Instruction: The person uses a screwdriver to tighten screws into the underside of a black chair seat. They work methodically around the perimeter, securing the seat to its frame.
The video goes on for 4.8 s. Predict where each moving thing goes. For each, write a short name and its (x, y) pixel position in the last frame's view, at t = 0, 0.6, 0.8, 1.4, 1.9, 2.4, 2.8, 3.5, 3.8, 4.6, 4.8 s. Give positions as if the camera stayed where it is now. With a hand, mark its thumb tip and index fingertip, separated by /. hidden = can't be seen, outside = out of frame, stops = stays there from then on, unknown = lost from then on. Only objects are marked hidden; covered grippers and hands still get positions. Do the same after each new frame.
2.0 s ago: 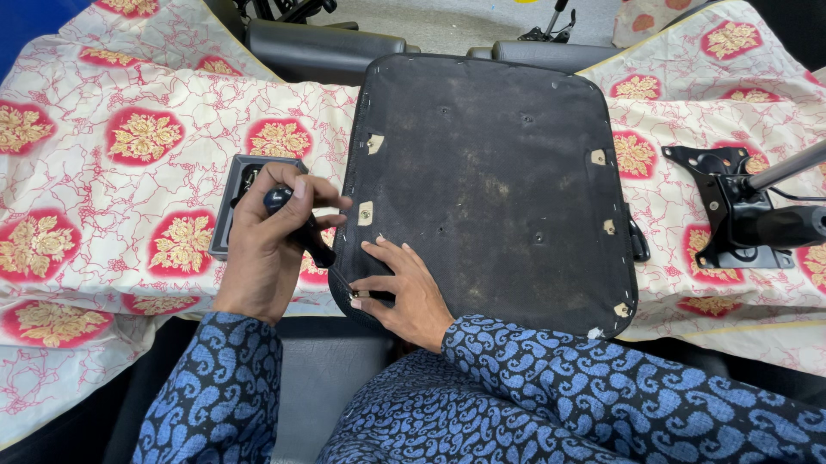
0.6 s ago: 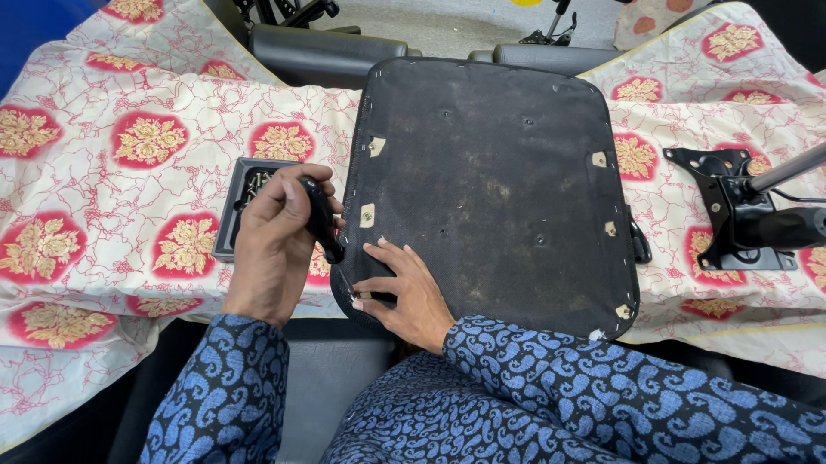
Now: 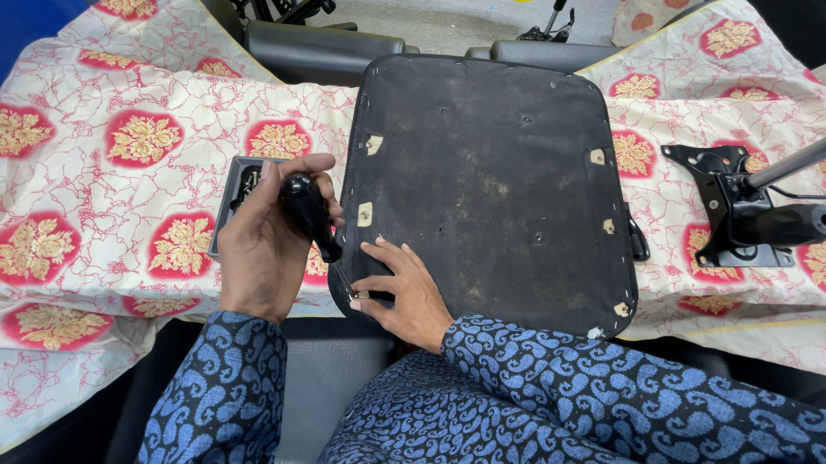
black-handled screwdriver: (321, 236) (318, 245) (321, 239) (318, 246) (262, 234) (271, 300) (273, 302) (270, 299) (270, 298) (270, 294) (268, 291)
left hand: (263, 165)/(326, 166) (322, 187)/(308, 185) (273, 174)/(328, 175) (317, 181)/(317, 197) (315, 181)/(313, 180) (361, 313)/(359, 293) (370, 302)/(346, 287) (362, 308)/(355, 283) (365, 300)/(343, 287) (351, 300)/(349, 285) (362, 297)/(343, 287)
right hand: (354, 307)/(356, 293) (353, 309)/(356, 293) (354, 309)/(357, 294) (352, 309)/(358, 294) (354, 310)/(355, 293) (366, 307)/(364, 276) (370, 301)/(363, 278) (372, 303)/(364, 277) (370, 304)/(365, 277) (376, 301)/(366, 274) (376, 301)/(366, 274)

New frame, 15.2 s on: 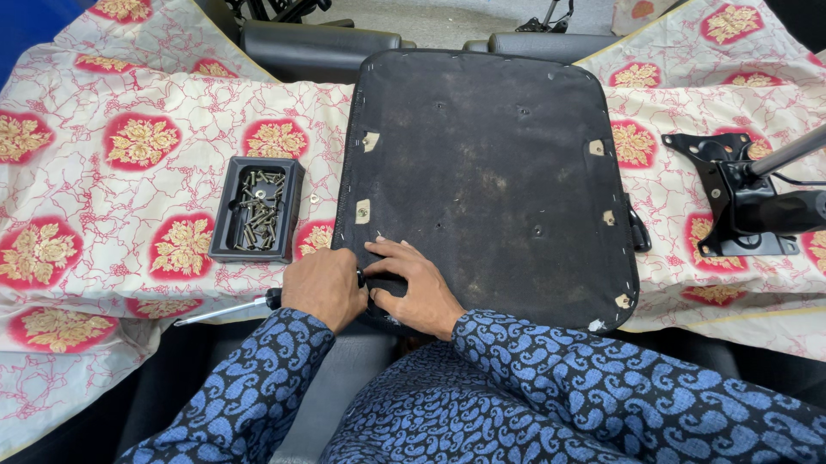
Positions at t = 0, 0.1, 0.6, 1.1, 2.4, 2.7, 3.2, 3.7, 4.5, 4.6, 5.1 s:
black-handled screwdriver: (271, 299) (268, 301) (271, 299) (275, 303) (242, 224) (235, 221) (255, 190) (300, 173) (340, 163) (341, 163) (354, 167)
left hand: (360, 287)/(343, 279) (362, 286)/(341, 279) (358, 291)/(343, 281) (363, 289)/(354, 278) (286, 228)/(275, 225) (269, 225)/(246, 221) (179, 96)/(208, 136) (239, 107)/(256, 135) (313, 93)/(339, 122) (313, 98)/(342, 117) (352, 117)/(348, 121)
right hand: (375, 296)/(367, 276) (375, 295)/(366, 277) (375, 296)/(366, 278) (375, 297)/(366, 278) (376, 295)/(367, 280) (377, 295)/(368, 281) (378, 295)/(369, 278) (379, 295)/(370, 280) (410, 256)/(406, 236) (415, 263)/(410, 239) (416, 267)/(409, 242)

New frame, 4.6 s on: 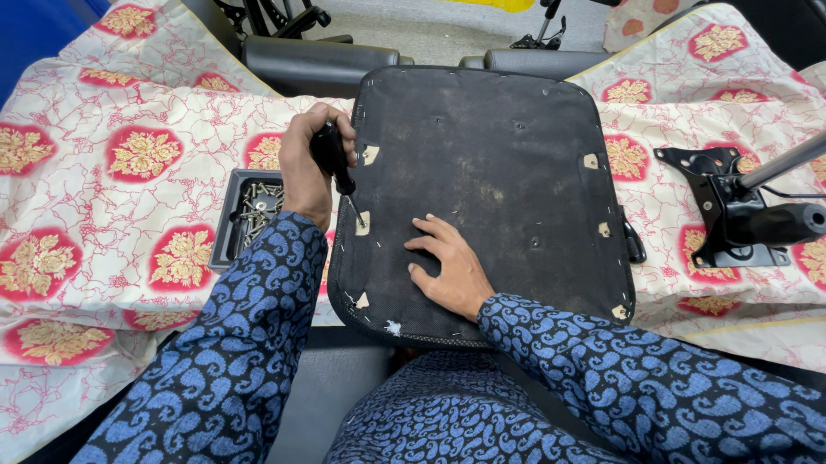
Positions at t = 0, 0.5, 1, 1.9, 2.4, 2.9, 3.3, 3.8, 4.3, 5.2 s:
left hand: (314, 110)/(342, 128) (353, 128)/(348, 132) (288, 114)/(334, 113) (332, 120)/(311, 124) (305, 107)/(350, 118) (326, 129)/(319, 139) (311, 112)/(356, 120) (358, 125)/(344, 127) (299, 111)/(339, 105) (292, 114)/(336, 122)
right hand: (414, 270)/(408, 247) (414, 274)/(407, 249) (414, 275)/(407, 249) (414, 282)/(407, 249) (414, 279)/(408, 248) (411, 280)/(405, 248) (411, 277)/(406, 247) (411, 276)/(406, 246) (411, 275)/(405, 246) (372, 271)/(370, 225)

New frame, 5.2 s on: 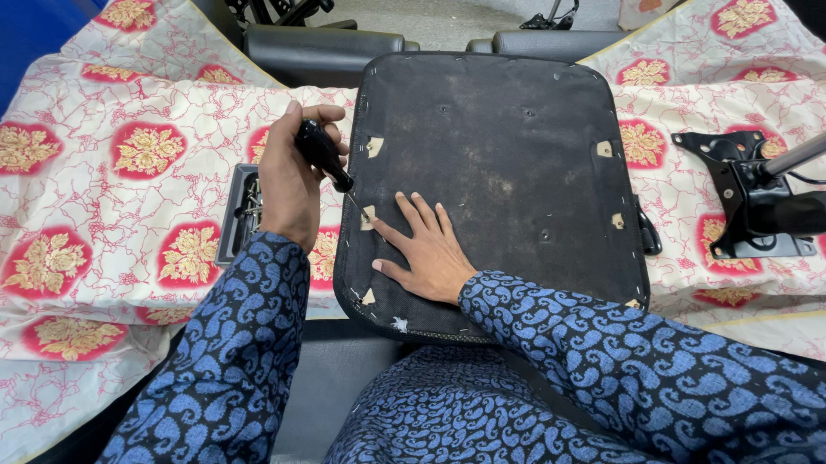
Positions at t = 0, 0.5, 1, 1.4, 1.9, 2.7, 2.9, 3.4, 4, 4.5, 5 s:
left hand: (291, 109)/(336, 117) (313, 127)/(319, 141) (311, 120)/(328, 129) (312, 116)/(324, 126) (317, 120)/(316, 130) (323, 124)/(313, 131) (329, 131)/(313, 132) (308, 114)/(332, 127) (283, 105)/(332, 110) (315, 125)/(312, 133) (325, 116)/(341, 119)

